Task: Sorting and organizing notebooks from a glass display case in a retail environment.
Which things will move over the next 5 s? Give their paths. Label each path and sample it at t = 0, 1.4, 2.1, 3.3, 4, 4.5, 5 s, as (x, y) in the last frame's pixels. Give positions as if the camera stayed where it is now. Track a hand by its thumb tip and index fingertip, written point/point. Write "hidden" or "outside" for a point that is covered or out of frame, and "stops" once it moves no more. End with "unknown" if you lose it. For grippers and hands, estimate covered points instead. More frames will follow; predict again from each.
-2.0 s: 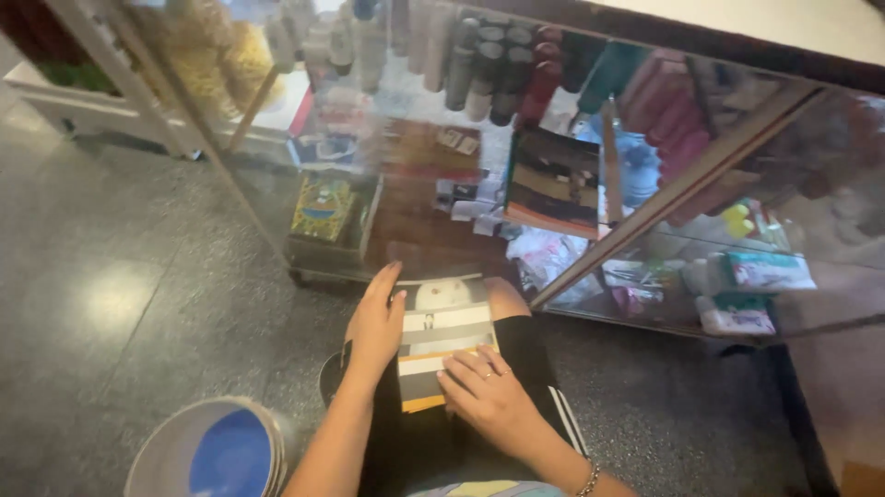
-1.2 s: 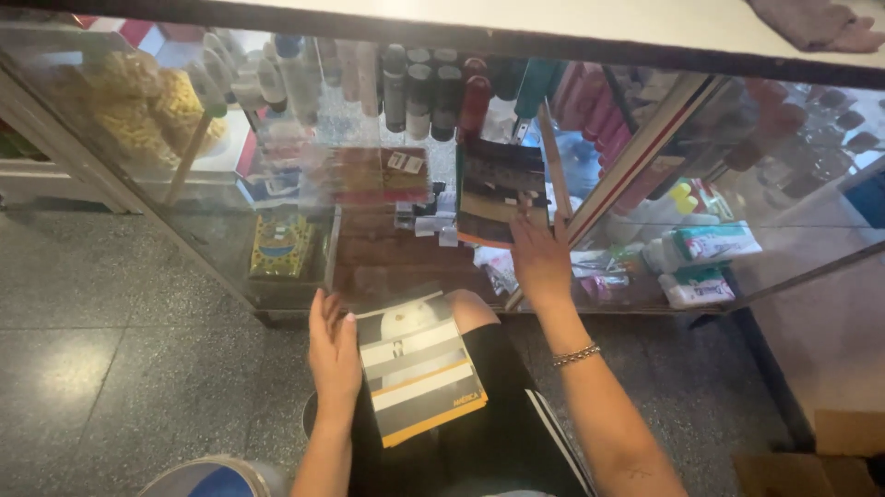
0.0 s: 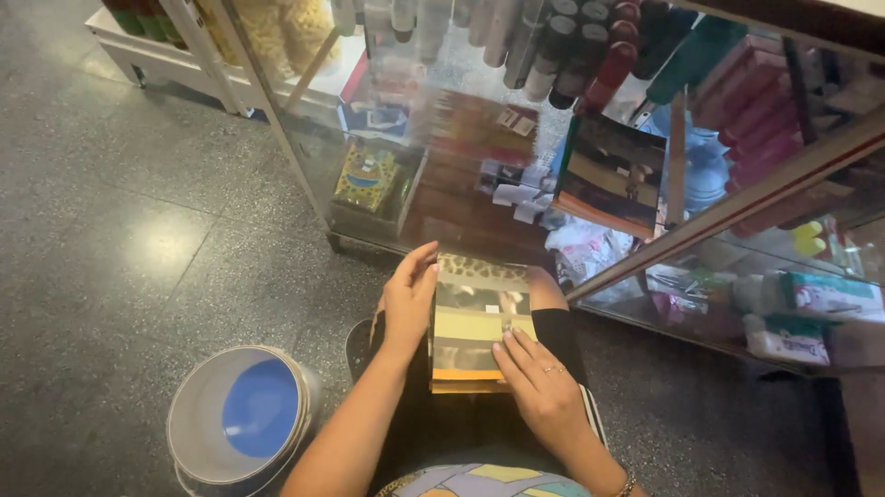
leopard-cover striped notebook: (613, 173) (625, 170) (690, 159) (481, 333) (491, 328) (498, 330) (499, 331)
white owl-cover striped notebook: hidden hidden (614, 180) (614, 180) (614, 180) (620, 177) (678, 197)
left hand: (433, 267)/(436, 245) (439, 272)/(439, 243) (434, 269)/(439, 243) (430, 265)/(438, 244) (448, 265)/(446, 249) (433, 250)/(433, 237) (424, 250)/(433, 239)
right hand: (517, 365)/(497, 348) (606, 225)/(620, 198) (695, 224)/(691, 218) (491, 390)/(471, 372) (515, 362)/(484, 342) (582, 247)/(604, 213) (694, 267)/(699, 247)

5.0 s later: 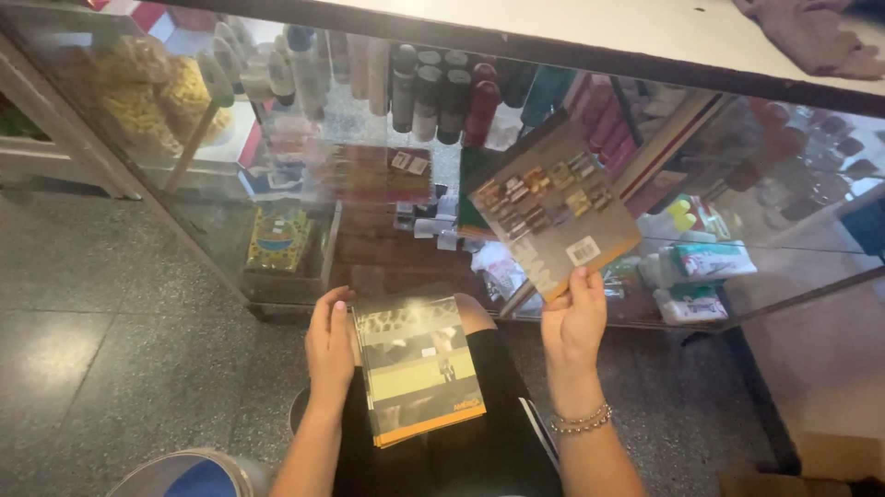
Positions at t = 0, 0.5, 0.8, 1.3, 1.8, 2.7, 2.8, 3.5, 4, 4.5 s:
white owl-cover striped notebook: (553, 207) (412, 360) (408, 369) (411, 370) (413, 350) (552, 323) (551, 326) (564, 332) (569, 334) (560, 319)
left hand: (335, 304)/(345, 290) (333, 304)/(354, 294) (353, 311)/(355, 294) (364, 325)/(356, 292) (393, 353)/(386, 326) (520, 342)/(504, 302) (520, 341)/(504, 304) (497, 328)/(528, 309) (503, 322)/(536, 309) (505, 307)/(526, 311)
right hand: (583, 264)/(584, 246) (462, 397)/(435, 384) (420, 437)/(415, 407) (454, 395)/(423, 381) (447, 423)/(460, 329) (548, 346)/(569, 320) (550, 345)/(565, 322) (618, 343)/(583, 302) (618, 332)/(600, 292) (617, 308)/(580, 305)

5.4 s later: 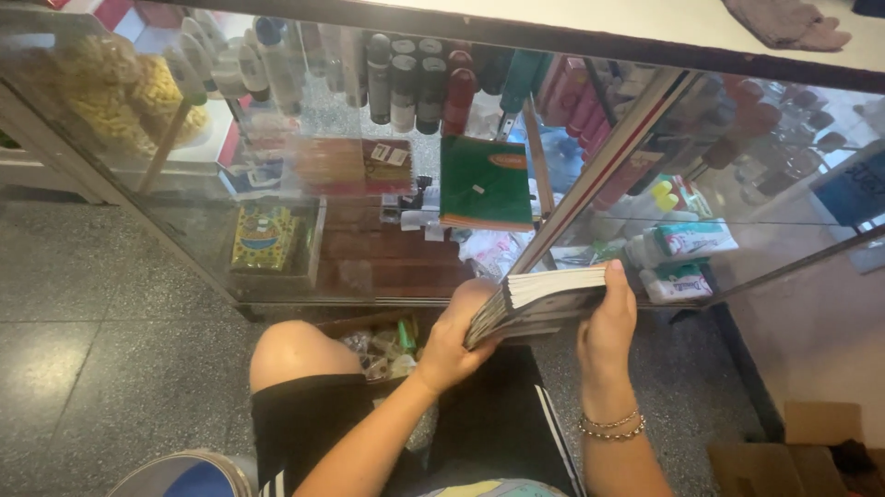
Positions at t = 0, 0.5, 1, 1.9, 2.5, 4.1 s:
white owl-cover striped notebook: (542, 301) (495, 368) (462, 346) (445, 304) (435, 317) (355, 229)
left hand: (507, 339)/(491, 306) (455, 370)/(454, 346) (377, 277)/(407, 297) (424, 309)/(400, 284) (405, 314)/(385, 293) (347, 326)/(363, 329)
right hand: (615, 260)/(586, 278) (530, 343)/(516, 297) (508, 324)/(509, 302) (493, 335)/(499, 318) (475, 348)/(477, 332) (353, 225)/(364, 214)

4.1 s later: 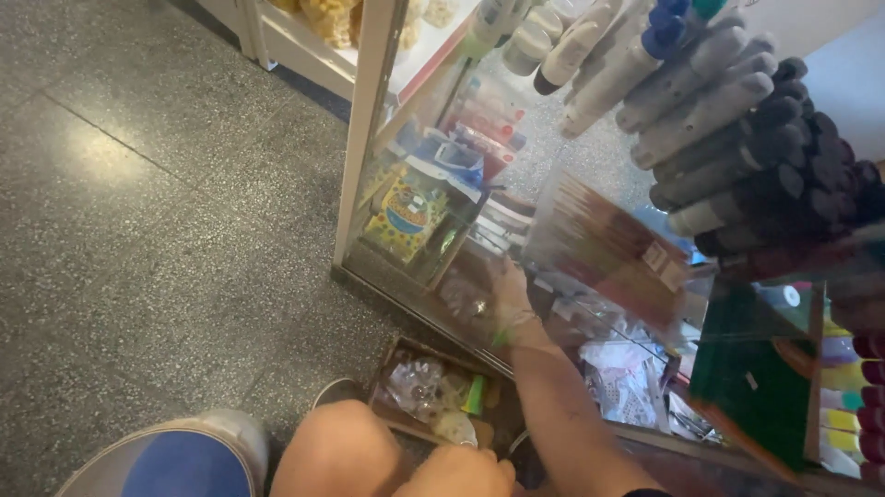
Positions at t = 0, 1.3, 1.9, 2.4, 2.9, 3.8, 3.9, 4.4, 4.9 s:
green Gloria notebook: (758, 370) (758, 370) (826, 403) outside outside outside outside outside outside
left hand: (487, 486)/(493, 482) (484, 481)/(465, 452) (516, 492)/(512, 470) outside outside outside outside outside outside
right hand: (489, 261)/(502, 251) (535, 294)/(530, 297) (802, 465)/(792, 438) outside outside outside outside outside outside

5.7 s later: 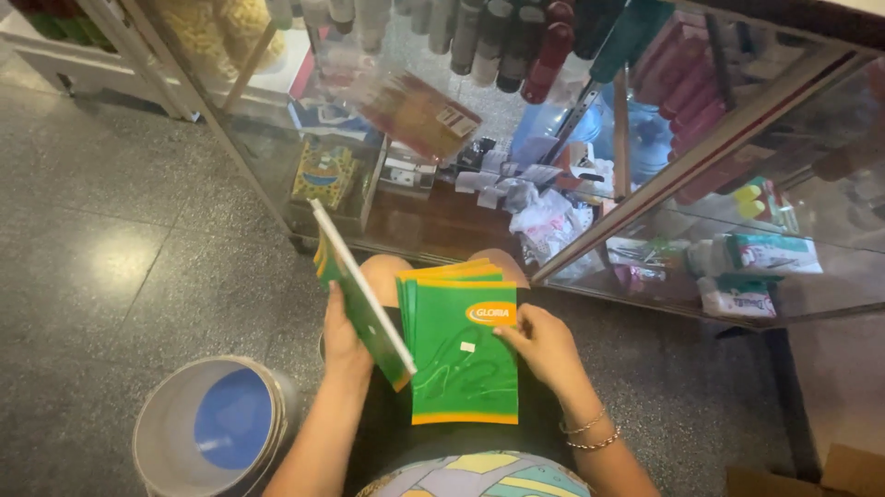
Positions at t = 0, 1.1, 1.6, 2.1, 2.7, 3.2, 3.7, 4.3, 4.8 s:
green Gloria notebook: (361, 297) (422, 294) (393, 285) (340, 277) (411, 298) (362, 267) (394, 277) (357, 269) (399, 285)
green Gloria notebook: hidden (460, 358) (471, 359) (528, 319) hidden hidden hidden hidden hidden
green Gloria notebook: hidden hidden hidden (450, 348) (450, 348) (471, 341) (467, 280) hidden hidden
green Gloria notebook: hidden hidden hidden hidden hidden hidden (465, 386) (463, 341) (487, 287)
left hand: (334, 268)/(357, 276) (392, 293)/(375, 276) (370, 291)/(363, 277) (335, 279)/(344, 269) (376, 281)/(377, 263) (341, 267)/(359, 263) (355, 274)/(362, 259) (341, 266)/(360, 261) (358, 270)/(369, 260)
right hand: (495, 329)/(520, 334) (468, 303)/(470, 281) (482, 301)/(511, 274) (567, 294)/(570, 294) (461, 258)/(444, 246) (504, 317)/(526, 324) (492, 257)/(488, 242) (482, 319)/(510, 313) (521, 259)/(522, 247)

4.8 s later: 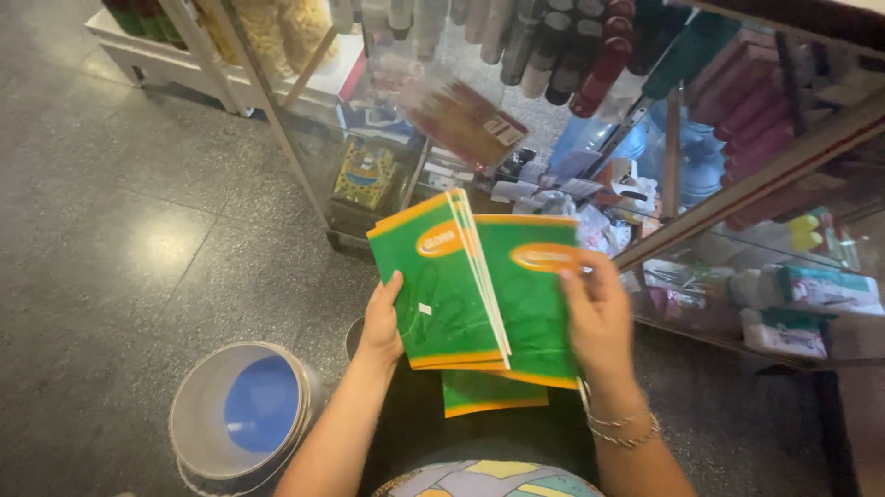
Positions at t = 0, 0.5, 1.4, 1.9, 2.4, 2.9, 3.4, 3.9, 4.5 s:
green Gloria notebook: (437, 287) (389, 274) (399, 304) (452, 333) (431, 328) (507, 296) (571, 289) (573, 279) (583, 291)
green Gloria notebook: (491, 391) (488, 344) (497, 342) (521, 349) hidden hidden hidden hidden hidden
green Gloria notebook: hidden hidden (502, 419) (502, 419) (519, 357) hidden hidden hidden hidden
left hand: (399, 270)/(410, 261) (381, 267)/(399, 263) (388, 270)/(402, 275) (436, 302)/(424, 261) (413, 296)/(414, 277) (478, 292)/(466, 264) (534, 293)/(526, 268) (534, 291)/(525, 277) (547, 320)/(540, 285)
right hand: (566, 272)/(567, 260) (494, 303)/(508, 271) (530, 286)/(527, 286) (534, 248)/(509, 251) (507, 307)/(507, 300) (634, 300)/(598, 243) (583, 305)/(617, 282) (581, 297)/(600, 279) (598, 312)/(613, 291)

